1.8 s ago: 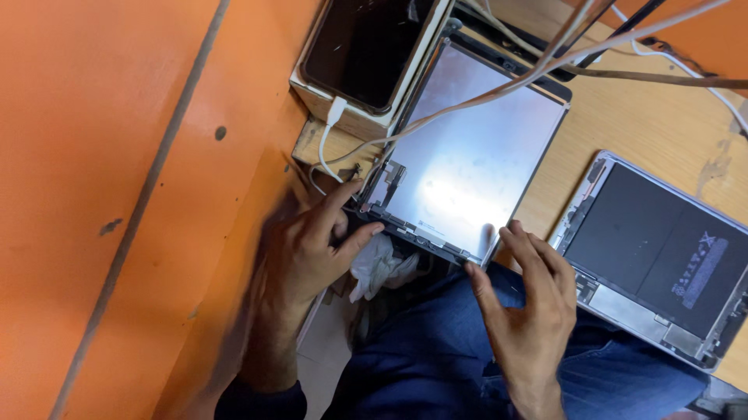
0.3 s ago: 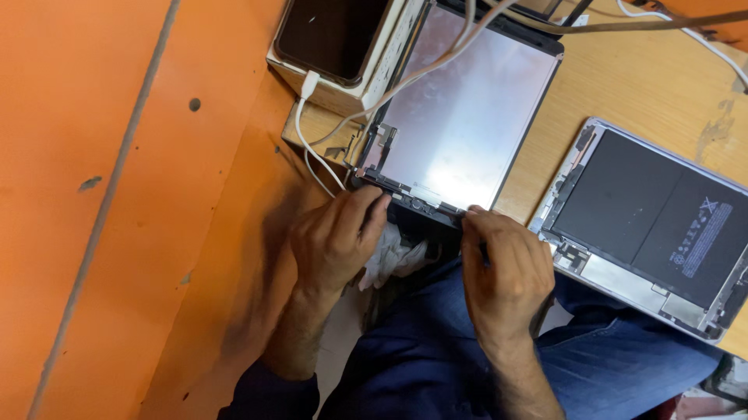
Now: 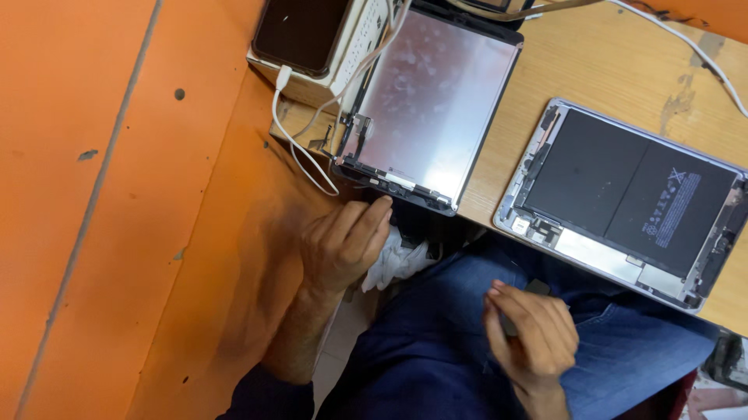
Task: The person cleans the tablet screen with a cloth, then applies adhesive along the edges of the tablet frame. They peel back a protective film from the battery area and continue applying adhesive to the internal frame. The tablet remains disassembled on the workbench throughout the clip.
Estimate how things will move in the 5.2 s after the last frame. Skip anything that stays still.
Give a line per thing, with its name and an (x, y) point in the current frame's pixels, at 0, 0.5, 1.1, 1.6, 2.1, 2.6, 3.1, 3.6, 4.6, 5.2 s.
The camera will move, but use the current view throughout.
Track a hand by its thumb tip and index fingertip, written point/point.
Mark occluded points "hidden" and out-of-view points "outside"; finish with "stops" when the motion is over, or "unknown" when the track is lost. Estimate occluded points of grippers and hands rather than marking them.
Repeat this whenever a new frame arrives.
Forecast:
tablet display panel with silver back: (428, 107) (431, 116) (437, 119) (459, 119) (447, 116) (468, 125) (617, 213) (617, 222) (603, 222) (614, 211)
left hand: (386, 208)/(385, 194) (390, 211)/(396, 193) (372, 205)/(372, 187) (394, 200)/(389, 176) (409, 200)/(353, 157) (401, 203)/(378, 151) (505, 277)/(503, 215) (513, 279)/(518, 233) (509, 280)/(505, 239) (497, 279)/(488, 244)
right hand: (492, 293)/(500, 293) (595, 369)/(597, 375) (571, 374)/(578, 377) (519, 319)/(523, 306) (525, 214)/(497, 180) (524, 203)/(530, 162) (653, 325)/(667, 275) (600, 337)/(661, 290) (618, 318)/(638, 309) outside

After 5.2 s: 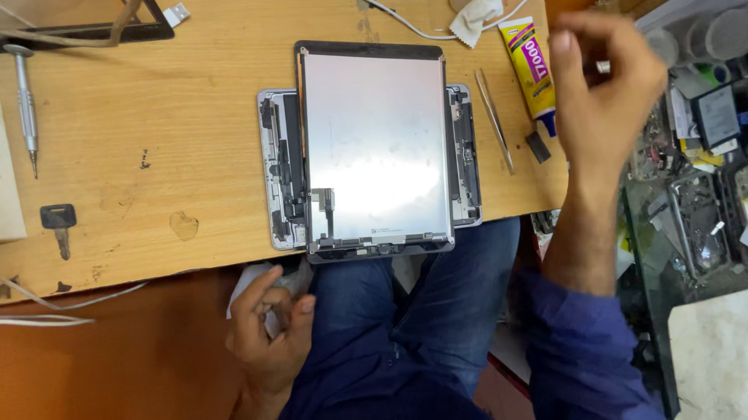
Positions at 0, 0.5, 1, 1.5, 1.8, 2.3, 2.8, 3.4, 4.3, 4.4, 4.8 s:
yellow T7000 glue tube: (529, 64) (599, 135) (478, 345) (471, 351) (523, 343) (429, 325) (428, 320) (430, 328) (429, 326) stops
blue glue cap with pin: (550, 128) (553, 208) (417, 366) (406, 356) (301, 339) (207, 284) (220, 295) stops
left hand: (313, 295)/(276, 272) (373, 336)/(364, 323) (420, 380)/(405, 355) (398, 361)/(392, 340) (294, 316)/(302, 344) (204, 256)/(206, 270) (220, 274)/(214, 275) stops
right hand: (557, 40)/(564, 36) (578, 142)/(622, 110) (480, 359)/(477, 337) (513, 367)/(460, 349) (523, 364)/(478, 346) (430, 334)/(422, 302) (431, 326)/(426, 297) (433, 337)/(426, 300) (443, 338)/(429, 301) (442, 334)/(428, 300) (444, 330)/(429, 299)

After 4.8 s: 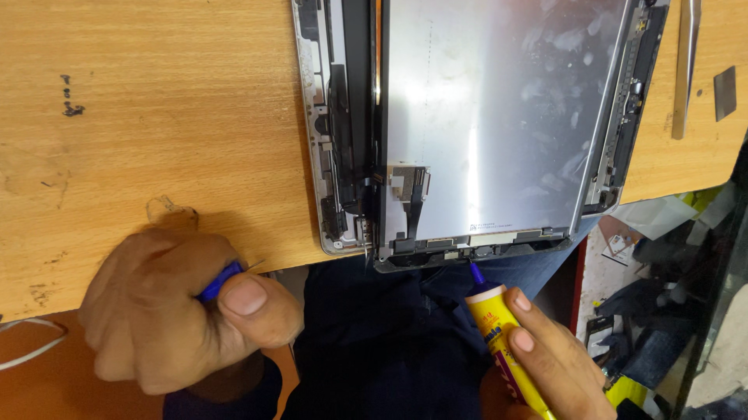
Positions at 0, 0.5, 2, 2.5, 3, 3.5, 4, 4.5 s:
yellow T7000 glue tube: (508, 350) (513, 350) (521, 355) (539, 356) (541, 355) (561, 353) stops
blue glue cap with pin: (220, 282) (220, 281) (217, 285) (212, 291) (216, 293) (216, 293) (201, 301) (199, 302)
left hand: (229, 278)/(211, 251) (233, 275)/(211, 247) (236, 279)/(209, 250) (230, 282)/(206, 252) (235, 284)/(211, 250) (242, 268)/(220, 265) (244, 277)/(203, 322) (241, 279)/(196, 324)
right hand: (519, 362)/(514, 321) (516, 359)/(519, 318) (533, 370)/(542, 330) (576, 396)/(560, 336) (576, 385)/(560, 324) (592, 375)/(574, 324) (621, 377)/(592, 320) (594, 370)/(580, 324)

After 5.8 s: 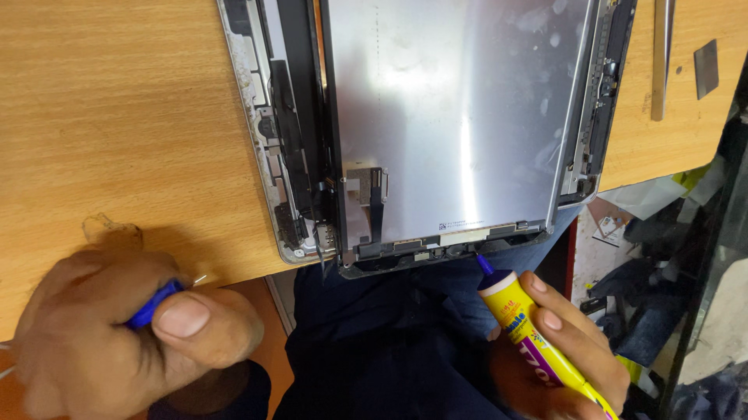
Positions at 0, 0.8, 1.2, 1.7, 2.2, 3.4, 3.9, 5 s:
yellow T7000 glue tube: (535, 342) (606, 370) (544, 374) (652, 406) (659, 412) outside outside outside
blue glue cap with pin: (154, 304) (197, 351) (434, 354) (543, 419) outside (552, 405) (510, 372) (733, 89)
left hand: (188, 283)/(158, 308) (205, 371)/(210, 316) (438, 352)/(443, 335) (534, 401)/(550, 391) outside/(562, 405) (527, 387)/(549, 385) outside/(533, 415) (352, 276)/(359, 238)
right hand: (575, 354)/(562, 313) (608, 343)/(572, 320) (524, 372)/(509, 309) (595, 388)/(581, 319) (602, 392)/(585, 323) (588, 390)/(599, 334) (554, 392)/(567, 328) outside

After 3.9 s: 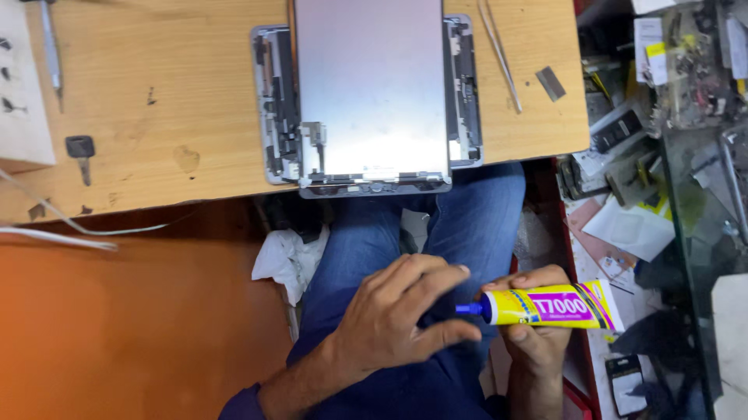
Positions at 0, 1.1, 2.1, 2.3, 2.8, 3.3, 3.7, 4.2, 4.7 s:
tablet display panel with silver back: (372, 82) (372, 82) (377, 78) (362, 87) (207, 130) (132, 110) (127, 113) (136, 101) (137, 101)
yellow T7000 glue tube: (549, 306) (588, 23) outside stops
blue glue cap with pin: (466, 309) (567, 104) (560, 65) stops
left hand: (463, 320)/(454, 293) (338, 234)/(347, 219) (325, 183)/(320, 151) (311, 187)/(301, 154) (178, 261)/(165, 220) (114, 227)/(103, 196) (112, 226)/(106, 200) (84, 234)/(107, 203) (259, 259)/(272, 244)
right hand: (511, 329)/(519, 283) (569, 52)/(616, 67) (509, 116)/(466, 116) (483, 135)/(460, 120) (317, 179)/(303, 152) (222, 142)/(208, 124) (200, 209)/(223, 121) (215, 207)/(218, 89) (376, 253)/(374, 233)

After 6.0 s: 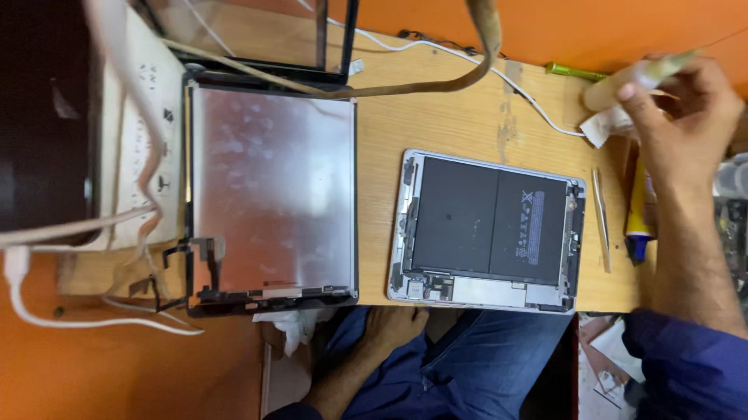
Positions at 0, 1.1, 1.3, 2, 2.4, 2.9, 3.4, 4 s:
small translucent bottle with needle tip: (625, 84) (505, 217) (507, 218) (550, 240) (611, 247) (690, 250) outside outside
left hand: (423, 310)/(418, 297) (423, 308)/(418, 304) (422, 308)/(417, 305) (422, 308)/(416, 305) (423, 306)/(417, 302) (424, 305)/(419, 303) (434, 319)/(433, 312) (488, 321)/(466, 272)
right hand: (626, 92)/(663, 71) (488, 178)/(495, 133) (491, 175)/(500, 134) (516, 181)/(530, 141) (543, 187)/(564, 149) (590, 203)/(616, 169) (627, 217)/(650, 185) (675, 232)/(703, 205)

